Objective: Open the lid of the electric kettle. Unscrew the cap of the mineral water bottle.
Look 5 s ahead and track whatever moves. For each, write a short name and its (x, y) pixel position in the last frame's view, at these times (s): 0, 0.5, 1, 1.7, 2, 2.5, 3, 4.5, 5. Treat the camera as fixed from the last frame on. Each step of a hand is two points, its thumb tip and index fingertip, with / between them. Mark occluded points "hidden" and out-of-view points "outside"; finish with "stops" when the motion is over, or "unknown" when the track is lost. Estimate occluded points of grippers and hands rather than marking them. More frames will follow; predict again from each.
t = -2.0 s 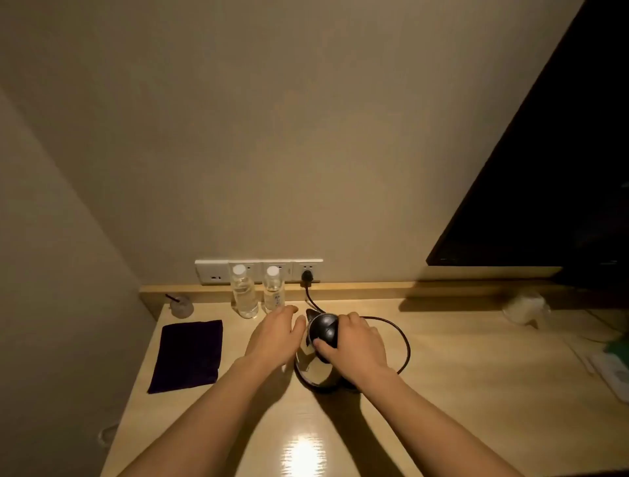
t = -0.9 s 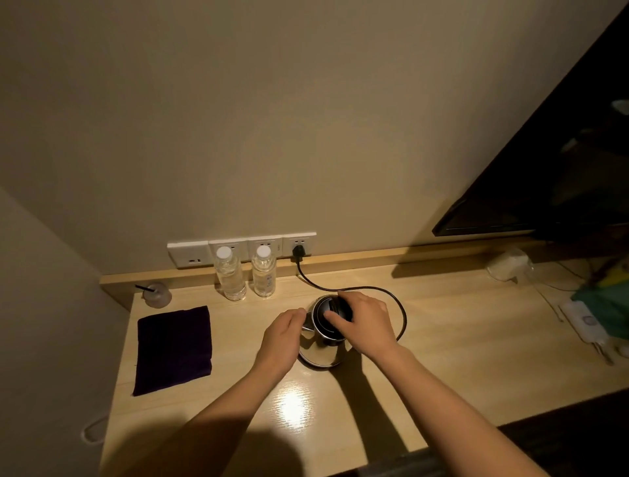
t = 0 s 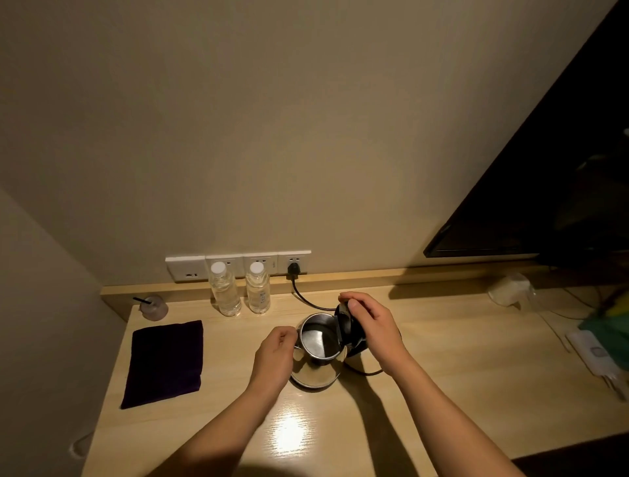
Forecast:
clear plastic water bottle: (225, 292) (225, 292) (226, 293) (210, 339) (208, 360) (209, 361) (210, 363) (220, 359) (229, 355)
white bottle cap: (218, 268) (218, 268) (212, 283) (200, 310) (196, 333) (193, 335) (190, 337) (173, 354) (173, 354)
left hand: (291, 330)/(301, 332) (284, 325)/(284, 318) (214, 268)/(217, 263) (201, 316)/(208, 301) (197, 338)/(197, 325) (183, 346)/(206, 331) (196, 336)/(198, 326) (191, 370)/(170, 332) (231, 355)/(225, 338)
right hand: (351, 300)/(339, 295) (373, 301)/(360, 290) (278, 325)/(271, 295) (204, 343)/(205, 295) (188, 367)/(196, 330) (185, 367)/(194, 337) (181, 364)/(199, 334) (189, 363)/(211, 334) (186, 359)/(217, 330)

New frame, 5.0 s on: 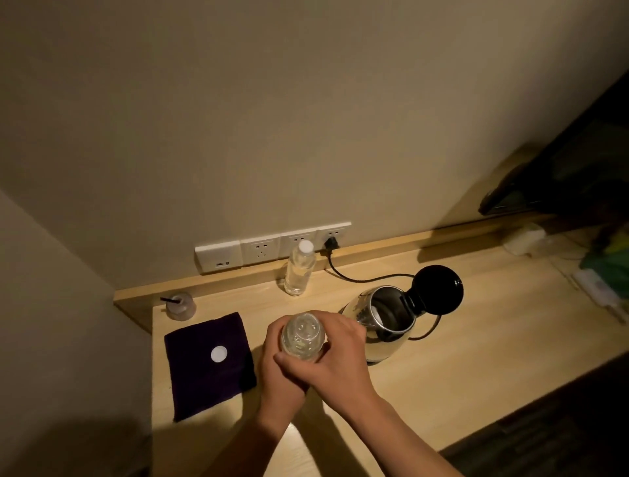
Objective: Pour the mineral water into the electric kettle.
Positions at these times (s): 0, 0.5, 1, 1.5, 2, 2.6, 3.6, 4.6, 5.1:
clear plastic water bottle: (302, 345) (349, 330) (349, 341) (345, 346) (343, 349) (342, 347) (346, 347) (344, 343) (343, 342)
left hand: (305, 345)/(303, 328) (373, 349)/(359, 311) (371, 360)/(361, 328) (372, 358)/(362, 341) (371, 358)/(358, 349) (374, 353)/(353, 348) (394, 350)/(354, 346) (385, 339)/(351, 344) (390, 341)/(350, 342)
right hand: (277, 358)/(297, 321) (400, 371)/(423, 342) (368, 376)/(396, 351) (374, 375)/(399, 352) (374, 376)/(398, 354) stops

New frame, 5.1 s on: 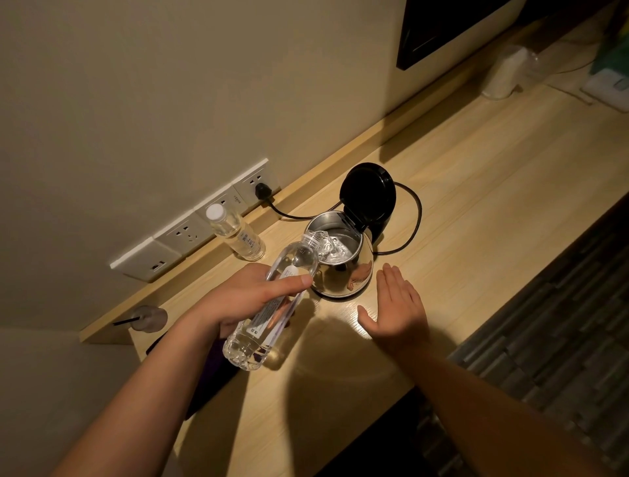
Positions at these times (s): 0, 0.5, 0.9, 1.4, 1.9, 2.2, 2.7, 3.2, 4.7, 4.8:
clear plastic water bottle: (275, 302) (272, 304) (272, 305) (271, 305) (269, 303) (265, 303) (265, 302) (264, 301) (259, 300) (258, 300)
left hand: (315, 283)/(299, 293) (309, 285)/(288, 302) (308, 285)/(283, 308) (306, 286)/(285, 306) (303, 283)/(282, 303) (301, 284)/(279, 306) (300, 282)/(276, 307) (303, 279)/(278, 309) (303, 267)/(284, 294) (303, 266)/(285, 294)

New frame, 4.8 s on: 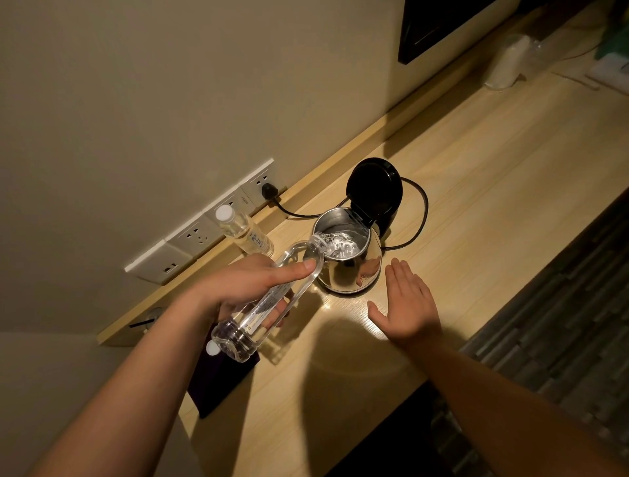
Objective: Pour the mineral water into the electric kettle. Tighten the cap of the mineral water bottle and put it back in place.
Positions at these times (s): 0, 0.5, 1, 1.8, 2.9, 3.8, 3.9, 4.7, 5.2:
clear plastic water bottle: (270, 297) (269, 296) (270, 289) (269, 279) (273, 260) (289, 229) (290, 228) (286, 300) (257, 342)
left hand: (314, 262)/(295, 291) (311, 263)/(296, 297) (315, 257)/(286, 302) (319, 248)/(279, 293) (330, 249)/(276, 265) (344, 255)/(288, 239) (348, 255)/(290, 236) (306, 271)/(302, 293) (213, 307)/(276, 307)
right hand: (372, 302)/(394, 268) (372, 302)/(393, 268) (371, 302)/(392, 268) (371, 301)/(392, 268) (369, 302)/(390, 268) (370, 301)/(391, 267) (371, 302)/(391, 267) (373, 299)/(390, 267) (241, 304)/(246, 282)

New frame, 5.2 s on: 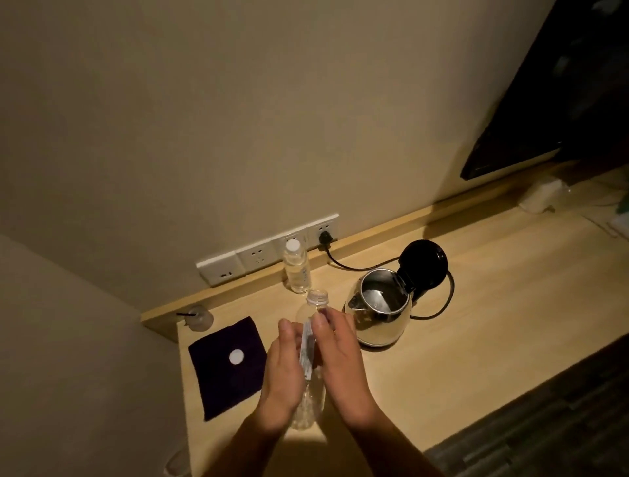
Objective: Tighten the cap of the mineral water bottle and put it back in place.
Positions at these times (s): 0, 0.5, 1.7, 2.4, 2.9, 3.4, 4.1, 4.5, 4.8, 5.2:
clear plastic water bottle: (310, 356) (292, 351) (286, 342) (292, 346) (288, 338) (280, 324) (267, 301) (264, 288) (266, 283) (267, 282)
white bottle cap: (236, 356) (236, 356) (240, 323) (254, 313) (248, 291) (243, 264) (255, 247) (257, 251) (261, 258) (263, 261)
left hand: (285, 316)/(326, 333) (231, 360)/(215, 347) (251, 334)/(250, 314) (254, 312)/(269, 295) (264, 285)/(256, 291) (261, 254)/(231, 280) (256, 296)/(254, 262) (267, 294)/(256, 261) (271, 292)/(261, 261) (276, 291)/(264, 260)
right hand: (314, 320)/(310, 305) (268, 320)/(276, 314) (251, 340)/(266, 328) (247, 345)/(269, 325) (242, 324)/(261, 307) (236, 297)/(246, 277) (238, 277)/(245, 257) (247, 267)/(244, 243) (256, 267)/(256, 253) (259, 268)/(258, 254)

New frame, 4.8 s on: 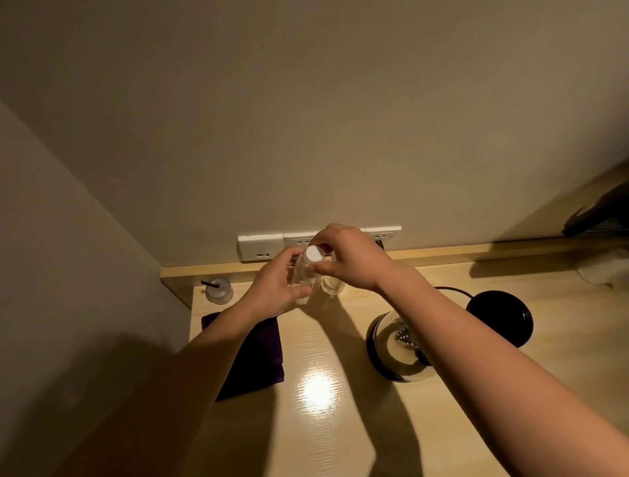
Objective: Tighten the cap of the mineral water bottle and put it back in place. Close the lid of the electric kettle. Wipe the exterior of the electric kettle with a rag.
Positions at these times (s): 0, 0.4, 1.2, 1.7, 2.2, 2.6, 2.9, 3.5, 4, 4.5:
steel electric kettle with black hinged lid: (407, 344) (407, 344) (407, 344) (407, 344) (434, 341) (431, 341) (424, 341) (417, 338) (430, 333) (430, 333)
left hand: (311, 291)/(310, 255) (315, 290)/(312, 254) (303, 286)/(291, 247) (412, 318)/(398, 282) (447, 371)/(426, 308) (448, 359)/(413, 308) (430, 321)/(430, 310) (421, 324)/(409, 305) (293, 339)/(291, 340) (227, 343)/(205, 352)
right hand: (310, 264)/(311, 247) (308, 263)/(309, 246) (326, 262)/(326, 227) (446, 311)/(447, 261) (513, 360)/(496, 281) (486, 354)/(464, 287) (449, 361)/(428, 305) (444, 364)/(426, 307) (361, 339)/(352, 307) (282, 336)/(290, 341)

